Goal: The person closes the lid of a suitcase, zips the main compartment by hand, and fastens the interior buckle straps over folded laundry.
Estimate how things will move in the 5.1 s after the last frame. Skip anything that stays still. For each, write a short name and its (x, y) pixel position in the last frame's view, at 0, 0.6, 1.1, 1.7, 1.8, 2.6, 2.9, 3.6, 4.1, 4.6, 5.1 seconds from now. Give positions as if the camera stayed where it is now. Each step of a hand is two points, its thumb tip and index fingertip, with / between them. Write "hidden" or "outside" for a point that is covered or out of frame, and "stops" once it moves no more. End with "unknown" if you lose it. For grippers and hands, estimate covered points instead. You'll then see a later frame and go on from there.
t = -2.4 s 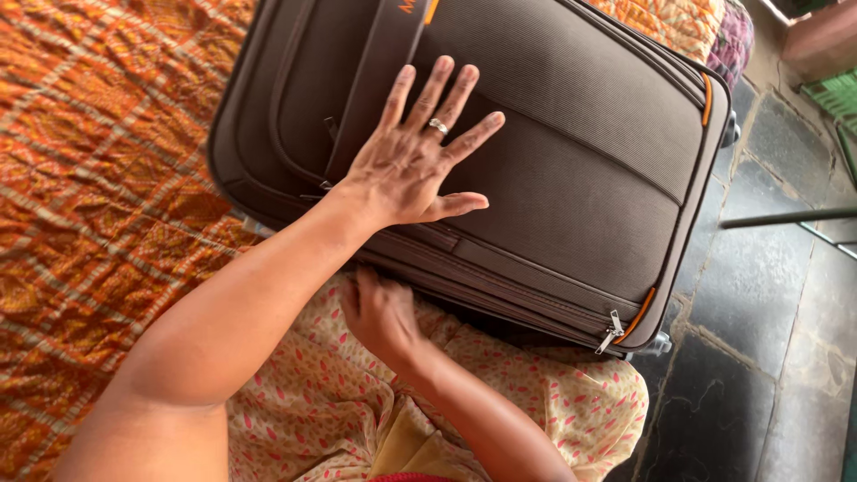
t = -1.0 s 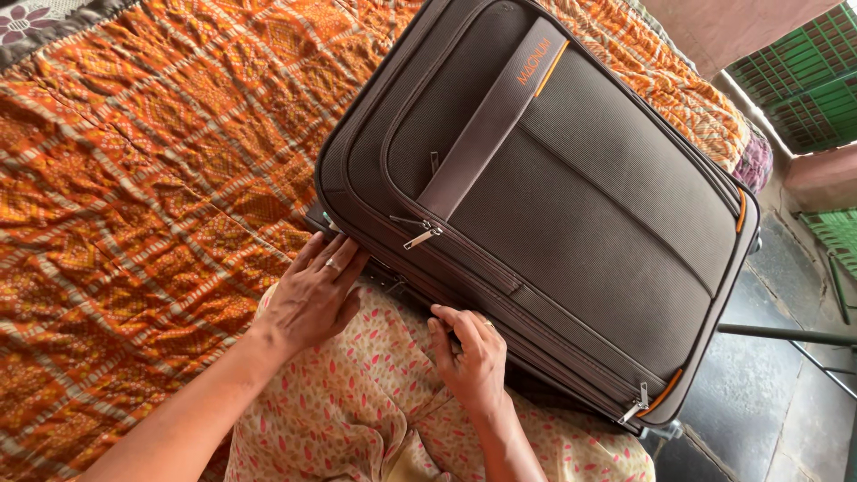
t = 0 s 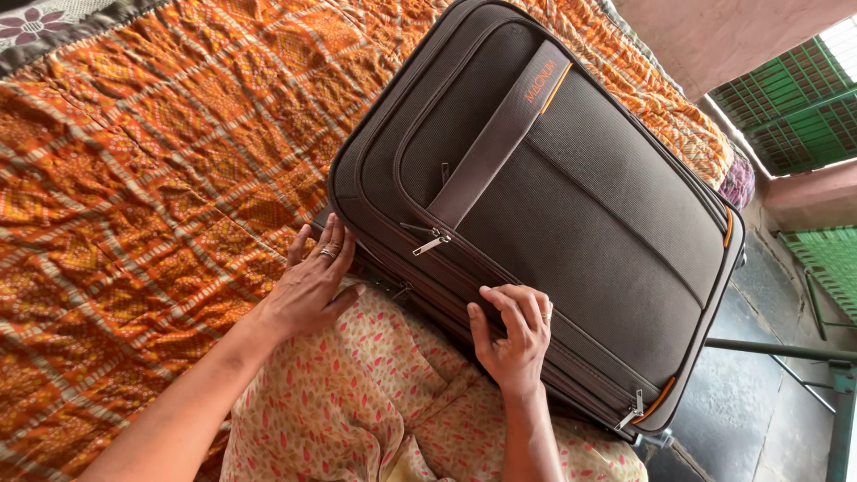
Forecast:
dark brown suitcase: (538, 217) (544, 216) (544, 230) (544, 230) (544, 230) (545, 192) (546, 181) (540, 184) (538, 190) (553, 195) (548, 192)
left hand: (358, 290)/(346, 227) (387, 277)/(375, 226) (339, 267)/(329, 248) (306, 104)/(304, 91) (356, 50)/(360, 50) (472, 29)/(470, 30) (457, 18)/(459, 33) (447, 16)/(452, 16) (537, 39)/(530, 47) (557, 62)/(545, 71) (536, 44)/(514, 57)
right hand: (474, 302)/(485, 290) (463, 302)/(478, 284) (518, 306)/(552, 277) (514, 192)/(541, 136) (514, 166)/(540, 105) (514, 152)/(543, 88) (513, 152)/(543, 87) (509, 157)/(536, 92) (506, 155)/(537, 86) stops

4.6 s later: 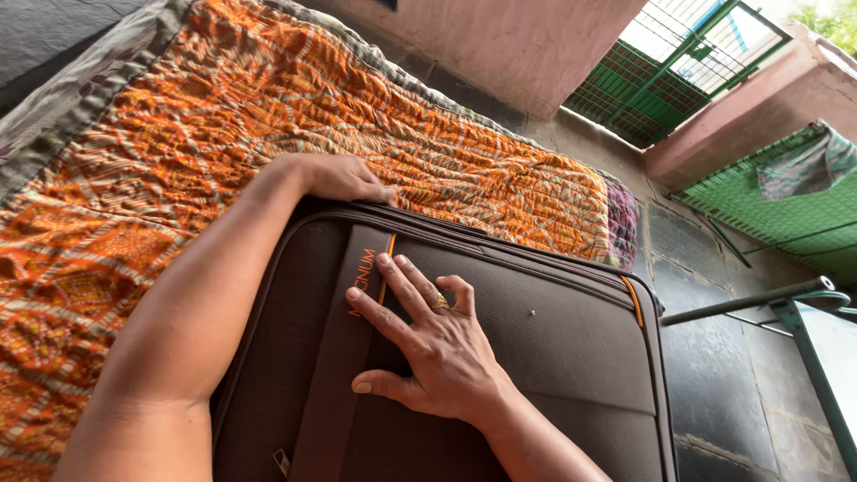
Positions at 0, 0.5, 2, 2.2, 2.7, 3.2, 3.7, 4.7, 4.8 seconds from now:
dark brown suitcase: (442, 368) (435, 370) (435, 369) (434, 369) (434, 370) (427, 369) (406, 374) stops
left hand: (388, 194)/(385, 197) (359, 184)/(347, 195) (280, 179)/(278, 184) (265, 203)/(280, 190) (267, 205)/(274, 193) (272, 197)/(267, 196) (232, 207)/(243, 208) (173, 320)/(199, 306) (164, 335)/(192, 317)
right hand: (352, 387)/(354, 289) (349, 388)/(351, 291) (344, 389)/(346, 292) (344, 387)/(348, 291) (344, 390)/(349, 295) (345, 386)/(348, 291) (350, 381)/(351, 288) (350, 372)/(352, 285) (349, 369)/(350, 284)

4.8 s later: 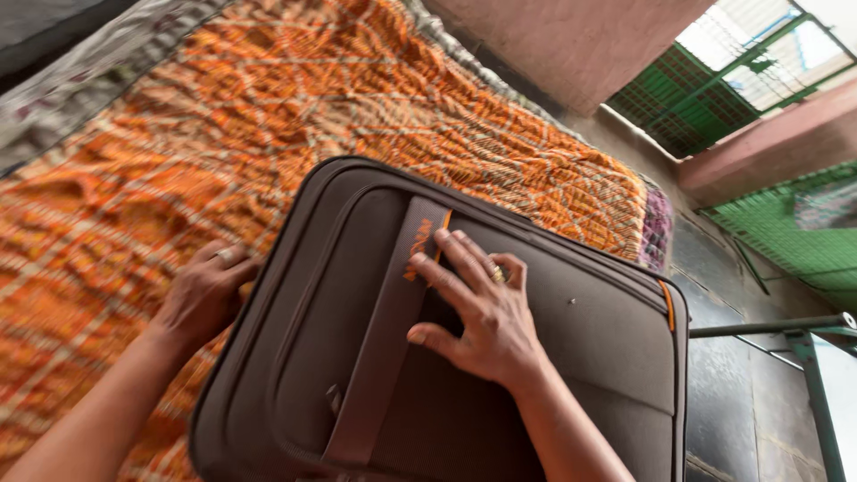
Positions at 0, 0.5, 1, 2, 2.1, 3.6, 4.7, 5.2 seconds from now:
dark brown suitcase: (458, 345) (472, 360) (460, 344) (448, 370) (449, 370) (473, 438) stops
left hand: (230, 279)/(257, 266) (271, 268)/(276, 256) (273, 251)/(276, 254) outside outside outside outside/(243, 448) outside/(241, 477)
right hand: (409, 335)/(420, 258) (263, 432)/(245, 347) (258, 423)/(244, 352) (237, 468)/(214, 428) (236, 468)/(214, 428) outside outside outside

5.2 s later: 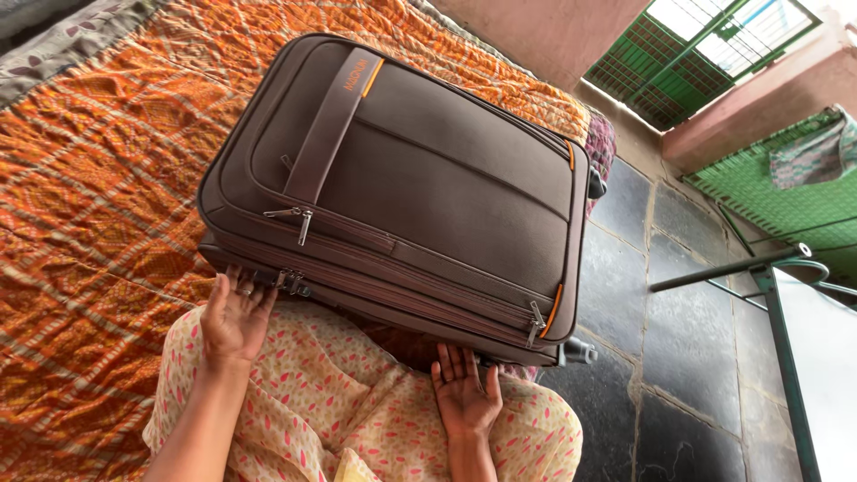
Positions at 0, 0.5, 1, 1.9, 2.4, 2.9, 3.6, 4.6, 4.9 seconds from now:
dark brown suitcase: (399, 201) (400, 193) (402, 202) (405, 208) (399, 206) (431, 217) (421, 216) (415, 225) (411, 225)
left hand: (221, 276)/(243, 256) (200, 248)/(240, 226) (190, 253)/(230, 226) (212, 262)/(236, 255) (210, 264)/(239, 254) (237, 267)/(264, 238) (244, 280)/(259, 246) (267, 277)/(268, 266) (266, 261)/(267, 274)
right hand: (496, 366)/(464, 345) (489, 349)/(464, 338) (481, 341)/(455, 320) (494, 352)/(462, 333) (500, 349)/(462, 327) (498, 326)/(482, 315) (489, 321)/(471, 316) (499, 345)/(465, 334) (490, 347)/(451, 337)

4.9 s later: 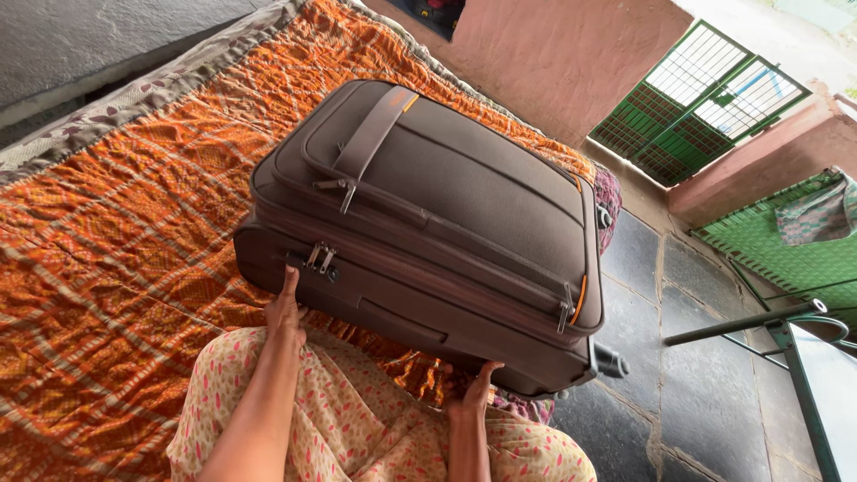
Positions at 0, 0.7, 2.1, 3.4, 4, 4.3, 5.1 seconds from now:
dark brown suitcase: (428, 238) (425, 234) (432, 225) (423, 219) (423, 221) (425, 221) (424, 208)
left hand: (292, 270)/(289, 290) (295, 267)/(304, 283) (318, 280)/(307, 275) (260, 250)/(253, 250) (259, 249)/(253, 250) (260, 249)/(253, 250) (262, 257)/(254, 258)
right hand: (504, 362)/(465, 356) (497, 360)/(462, 353) (379, 350)/(374, 352) (323, 285)/(335, 287) (340, 289)/(345, 294) (382, 305)/(389, 311) (481, 333)/(490, 339)

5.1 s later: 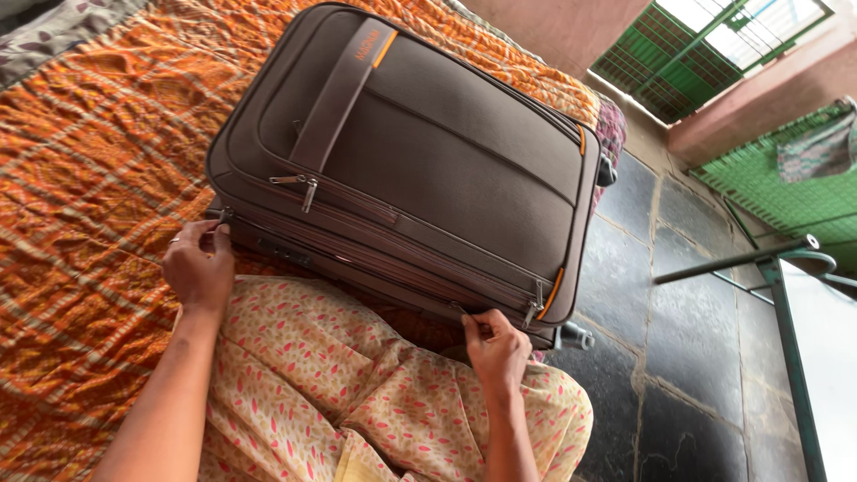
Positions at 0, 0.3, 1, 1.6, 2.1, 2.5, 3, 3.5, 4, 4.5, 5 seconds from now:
dark brown suitcase: (408, 171) (408, 171) (409, 170) (401, 167) (419, 177) (424, 170) (414, 169) (410, 182) (399, 186) (394, 175) (399, 166)
left hand: (222, 226)/(214, 226) (222, 227)/(214, 226) (224, 232)/(218, 232) (214, 230)/(211, 231) (224, 216)/(213, 219) (218, 197)/(206, 205) (208, 150)/(198, 152) (227, 133)/(222, 125) (231, 114)/(227, 108) (233, 109)/(226, 102) (228, 116)/(227, 101)
right hand: (467, 315)/(476, 321) (514, 334)/(521, 338) (563, 341)/(568, 350) (581, 298)/(584, 306) (578, 292)/(586, 294) (578, 294)/(584, 293) (572, 290)/(579, 290) (571, 296)/(574, 292) (595, 250)/(594, 260) (607, 155)/(609, 159) (573, 106)/(579, 102)

